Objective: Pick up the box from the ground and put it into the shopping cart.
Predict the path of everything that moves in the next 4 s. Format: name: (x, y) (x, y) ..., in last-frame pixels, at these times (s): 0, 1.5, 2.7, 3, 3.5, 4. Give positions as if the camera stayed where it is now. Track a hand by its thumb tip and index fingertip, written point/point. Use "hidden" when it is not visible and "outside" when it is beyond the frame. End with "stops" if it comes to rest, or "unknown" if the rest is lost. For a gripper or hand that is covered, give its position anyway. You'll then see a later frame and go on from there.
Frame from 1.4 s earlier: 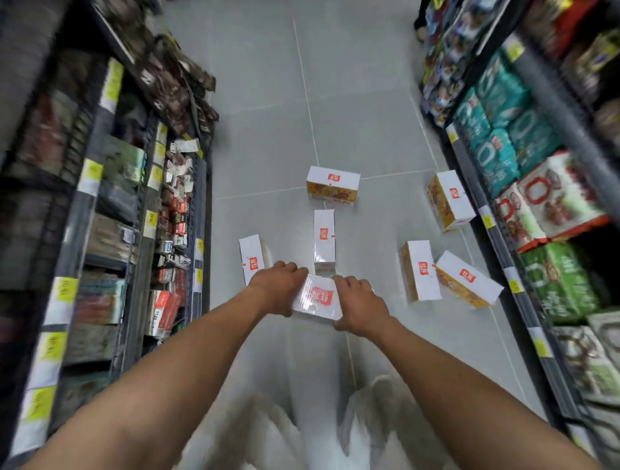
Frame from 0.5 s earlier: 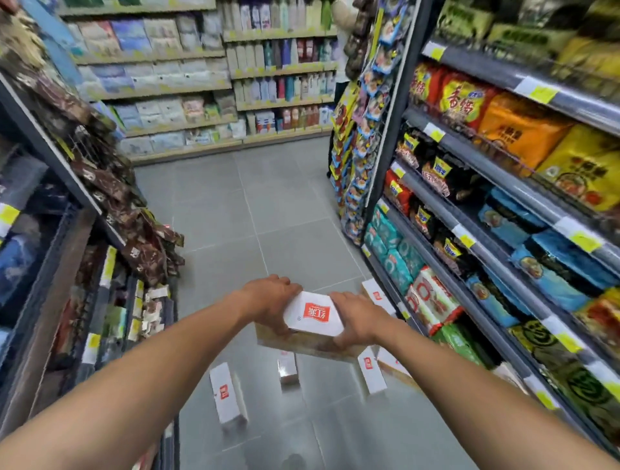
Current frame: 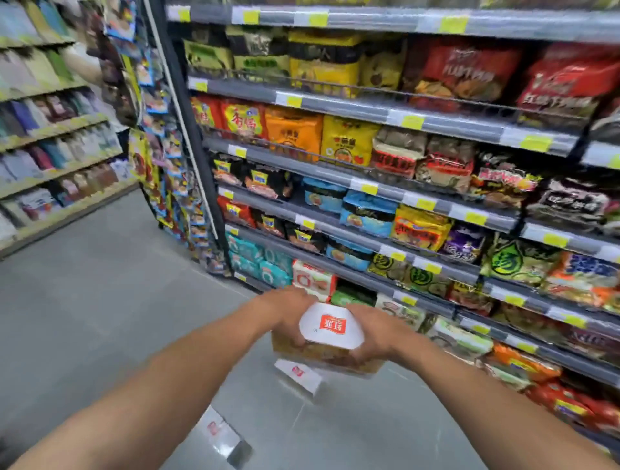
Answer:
white and yellow box with red logo: (329, 335) outside outside outside outside outside
left hand: (308, 346)/(314, 308) outside outside outside outside outside
right hand: (344, 356)/(343, 318) outside outside outside outside outside

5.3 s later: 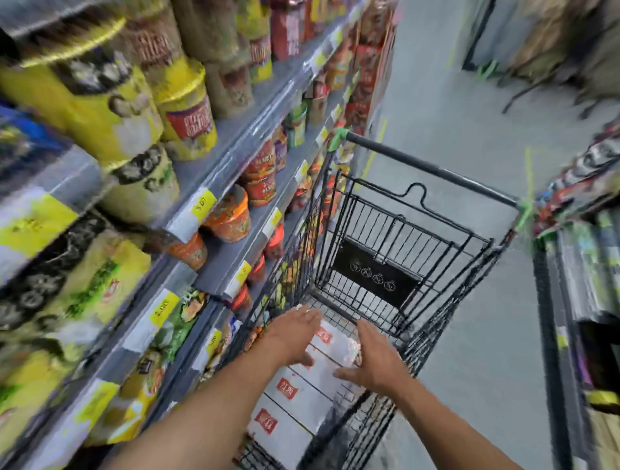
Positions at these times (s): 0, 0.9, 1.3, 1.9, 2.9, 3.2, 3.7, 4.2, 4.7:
left hand: (316, 358)/(321, 305) outside unknown
right hand: (330, 367)/(359, 314) outside unknown

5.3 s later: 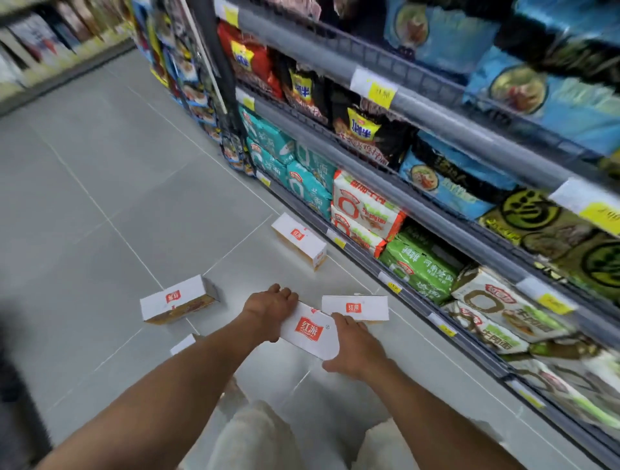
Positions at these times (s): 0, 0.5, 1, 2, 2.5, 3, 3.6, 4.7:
white and yellow box with red logo: (309, 330) (268, 314) (316, 319) hidden hidden hidden hidden hidden
left hand: (277, 335)/(293, 296) (154, 374)/(172, 257) (177, 427)/(213, 230) unknown
right hand: (319, 364)/(333, 318) (281, 419)/(285, 265) outside/(375, 278) unknown

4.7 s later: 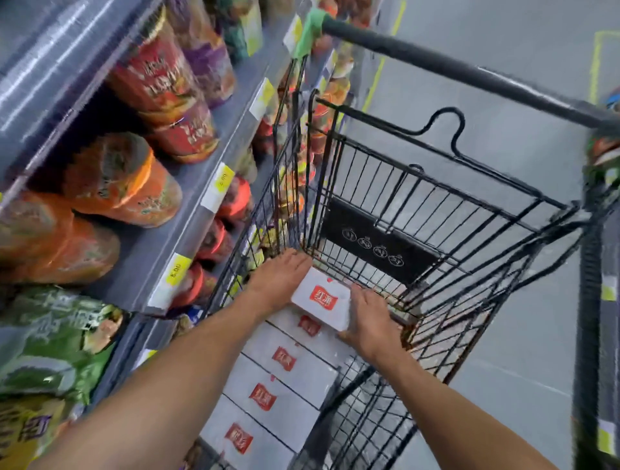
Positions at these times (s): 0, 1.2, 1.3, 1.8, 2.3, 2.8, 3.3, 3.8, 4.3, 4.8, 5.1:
left hand: (299, 289)/(308, 254) (295, 314)/(294, 261) (293, 320)/(286, 264) outside/(133, 443) outside unknown
right hand: (331, 332)/(351, 279) (313, 327)/(332, 289) (306, 332)/(325, 285) outside/(239, 395) unknown

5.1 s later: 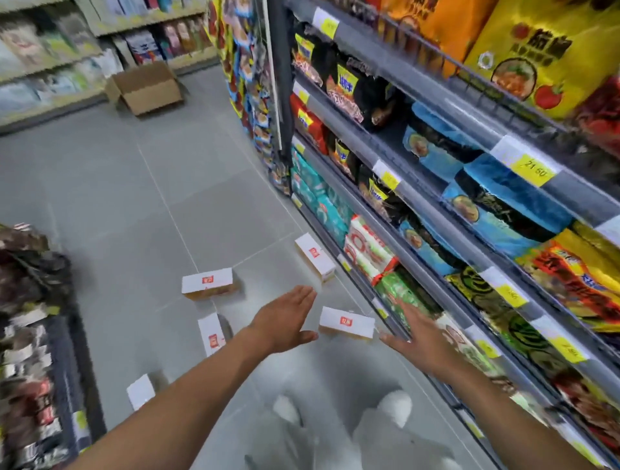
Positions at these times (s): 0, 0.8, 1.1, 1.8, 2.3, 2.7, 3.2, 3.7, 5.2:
white and yellow box with red logo: (347, 324) (346, 322) (346, 322) (354, 292) (364, 264) (412, 250) (603, 360) outside hidden
left hand: (318, 328)/(313, 283) (333, 331)/(339, 304) (330, 327)/(336, 307) (335, 299)/(339, 269) (340, 270)/(345, 232) (378, 243)/(405, 211) (568, 336)/(618, 310) unknown
right hand: (379, 334)/(396, 295) (352, 337)/(357, 309) (352, 332)/(354, 311) (367, 306)/(367, 278) (391, 277)/(386, 235) (444, 274)/(447, 231) outside unknown

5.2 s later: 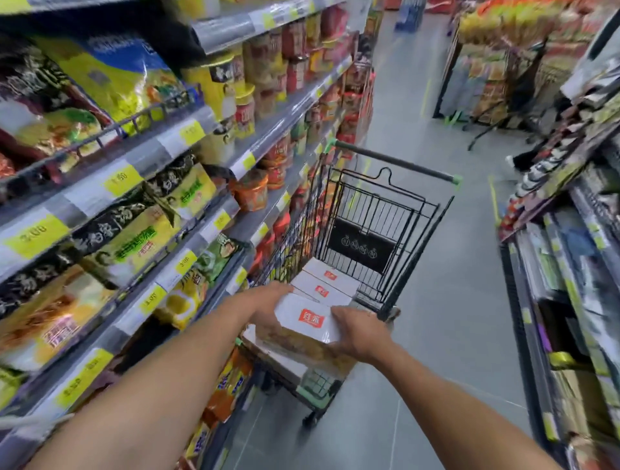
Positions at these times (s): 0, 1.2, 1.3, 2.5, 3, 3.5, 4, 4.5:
white and yellow box with red logo: (308, 329) (285, 325) (285, 322) hidden hidden hidden hidden hidden
left hand: (279, 327)/(294, 285) (275, 299)/(271, 293) (275, 295)/(270, 287) unknown
right hand: (322, 346)/(331, 324) (299, 318)/(304, 319) (299, 308)/(305, 304) unknown

